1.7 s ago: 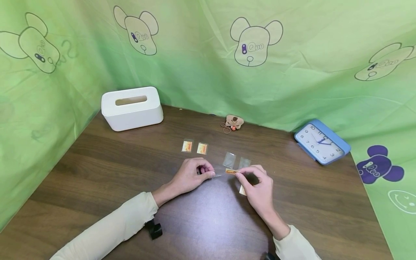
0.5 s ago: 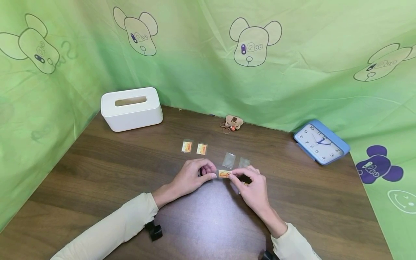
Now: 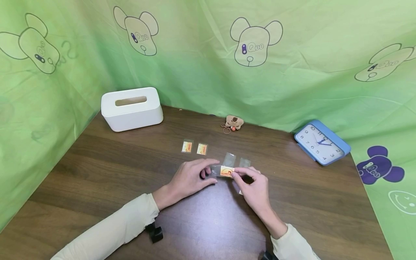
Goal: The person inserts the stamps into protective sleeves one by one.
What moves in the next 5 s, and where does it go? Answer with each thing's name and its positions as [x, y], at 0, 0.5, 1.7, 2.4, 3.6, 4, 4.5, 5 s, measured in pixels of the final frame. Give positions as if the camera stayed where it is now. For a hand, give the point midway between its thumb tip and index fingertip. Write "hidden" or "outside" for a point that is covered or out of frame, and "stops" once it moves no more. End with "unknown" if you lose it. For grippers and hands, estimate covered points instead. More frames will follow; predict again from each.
orange and yellow stamp: [227, 172] [225, 173] [221, 172] [221, 174] [222, 179] [218, 170] [217, 162] [216, 157]
clear plastic sleeve: [219, 171] [219, 172] [221, 172] [222, 174] [223, 179] [218, 170] [217, 162] [217, 156]
left hand: [221, 174] [220, 174] [221, 174] [222, 176] [222, 179] [218, 170] [217, 161] [216, 156]
right hand: [235, 174] [233, 174] [232, 177] [234, 175] [233, 177] [241, 180] [247, 185] [250, 188]

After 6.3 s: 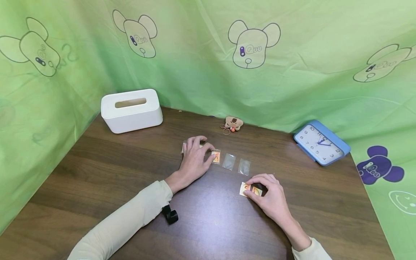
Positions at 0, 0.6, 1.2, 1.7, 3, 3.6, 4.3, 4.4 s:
orange and yellow stamp: [246, 189] [241, 187] [242, 185] [242, 184] [235, 183] [234, 179] stops
clear plastic sleeve: [229, 162] [229, 162] [229, 164] [228, 164] [214, 168] [219, 173] stops
left hand: [218, 154] [229, 160] [234, 165] [233, 166] [220, 169] [219, 177] stops
right hand: [249, 190] [246, 184] [248, 182] [249, 181] [244, 180] stops

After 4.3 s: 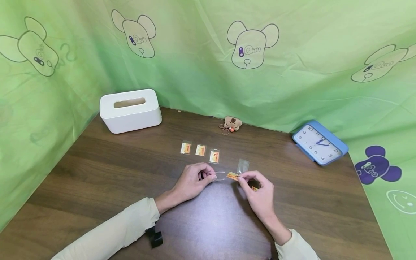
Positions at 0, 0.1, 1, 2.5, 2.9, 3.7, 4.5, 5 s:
orange and yellow stamp: [233, 176] [233, 176] [231, 180] [225, 175] [224, 178] [221, 178] [225, 183] [227, 188]
clear plastic sleeve: [219, 175] [219, 175] [222, 179] [220, 175] [220, 177] [221, 178] [225, 183] [227, 187]
left hand: [218, 179] [218, 179] [220, 180] [222, 177] [223, 179] [223, 180] [227, 187] [227, 186]
right hand: [243, 179] [243, 179] [239, 181] [238, 180] [236, 182] [234, 184] [239, 179] [238, 178]

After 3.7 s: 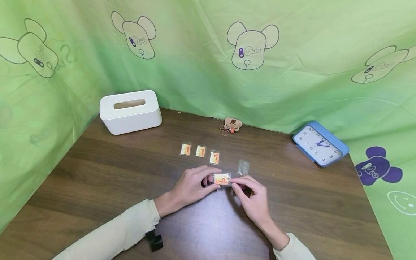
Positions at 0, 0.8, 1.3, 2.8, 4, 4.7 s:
orange and yellow stamp: [222, 179] [225, 185] [227, 189] [227, 173] [228, 163] [228, 163]
clear plastic sleeve: [222, 179] [225, 185] [226, 189] [228, 173] [228, 162] [228, 162]
left hand: [223, 181] [227, 188] [227, 187] [226, 172] [229, 160] [233, 161]
right hand: [234, 185] [239, 180] [238, 179] [253, 187] [259, 196] [259, 193]

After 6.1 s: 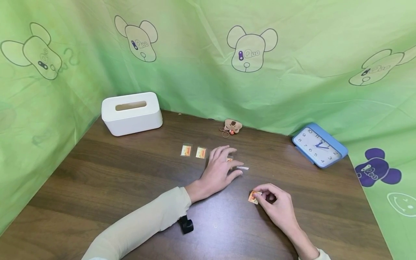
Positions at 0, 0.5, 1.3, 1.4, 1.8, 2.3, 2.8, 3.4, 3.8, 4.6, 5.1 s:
orange and yellow stamp: [254, 197] [251, 195] [242, 191] [241, 190] [234, 188] [236, 178] [234, 178] [234, 178] [233, 181] [231, 179] [230, 179]
clear plastic sleeve: [241, 168] [231, 170] [222, 176] [223, 176] [221, 176] [222, 179] stops
left hand: [246, 170] [236, 171] [223, 174] [222, 178] [222, 180] [223, 182] [223, 183] [223, 182] stops
right hand: [258, 195] [258, 194] [250, 191] [248, 191] [243, 190] [245, 182] [244, 181] [243, 181] [241, 183] [240, 180] [239, 180]

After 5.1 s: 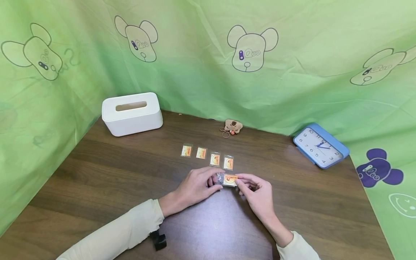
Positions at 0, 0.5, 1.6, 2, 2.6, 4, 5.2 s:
orange and yellow stamp: [230, 180] [228, 176] [226, 177] [225, 178] [224, 177] [229, 184] [242, 176]
clear plastic sleeve: [226, 179] [223, 175] [225, 177] [225, 178] [225, 177] [229, 184] [242, 176]
right hand: [239, 180] [241, 180] [238, 183] [238, 183] [240, 181] [237, 183] [249, 172]

